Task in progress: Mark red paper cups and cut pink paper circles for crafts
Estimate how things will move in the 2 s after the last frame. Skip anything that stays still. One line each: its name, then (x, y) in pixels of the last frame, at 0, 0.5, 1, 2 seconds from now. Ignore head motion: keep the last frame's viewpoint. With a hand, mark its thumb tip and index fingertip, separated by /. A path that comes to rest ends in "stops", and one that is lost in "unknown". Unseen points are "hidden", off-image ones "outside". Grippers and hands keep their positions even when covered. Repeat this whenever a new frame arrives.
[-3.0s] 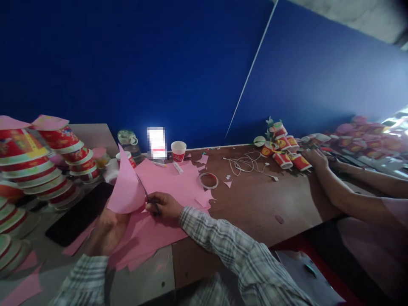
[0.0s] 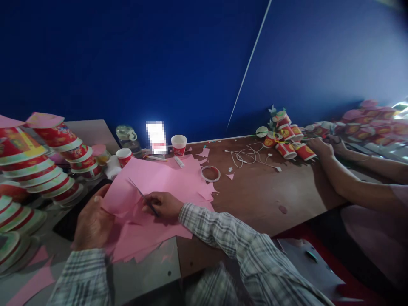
left hand: (102, 197)/(110, 184) (119, 189)/(117, 180) (126, 184)/(126, 179) unknown

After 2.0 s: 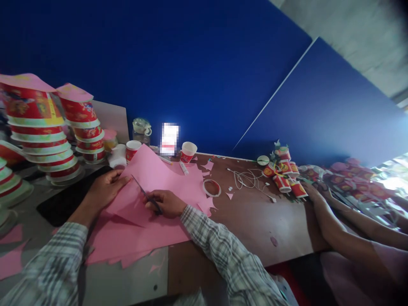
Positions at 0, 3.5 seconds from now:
black-handled scissors: (147, 195) (157, 182)
right hand: (146, 206)/(143, 203) (157, 194)/(152, 186)

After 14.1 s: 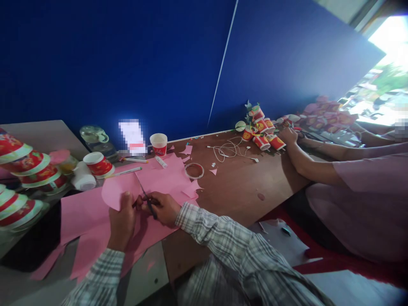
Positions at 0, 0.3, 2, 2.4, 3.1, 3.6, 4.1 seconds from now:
pink paper circle: (120, 190) hidden (121, 191) (119, 190) (114, 189) (109, 189) (105, 191)

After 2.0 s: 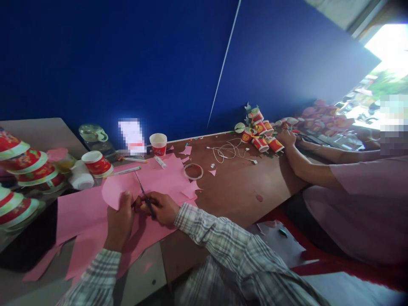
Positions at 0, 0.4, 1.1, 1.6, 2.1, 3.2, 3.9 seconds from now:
pink paper circle: (120, 190) (118, 189) (113, 188) (108, 188) (103, 190) (110, 191) (115, 192)
left hand: (129, 193)/(133, 203) (128, 193)/(132, 203) (123, 192)/(125, 203) (119, 193)/(120, 206) (115, 193)/(114, 209) (115, 195)/(113, 210) (121, 197)/(114, 212)

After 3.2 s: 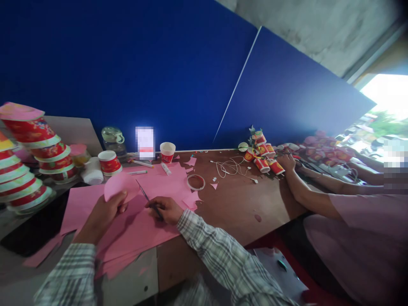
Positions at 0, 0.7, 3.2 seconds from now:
right hand: (147, 211)/(146, 207) (149, 207)/(147, 205) (152, 207)/(150, 199)

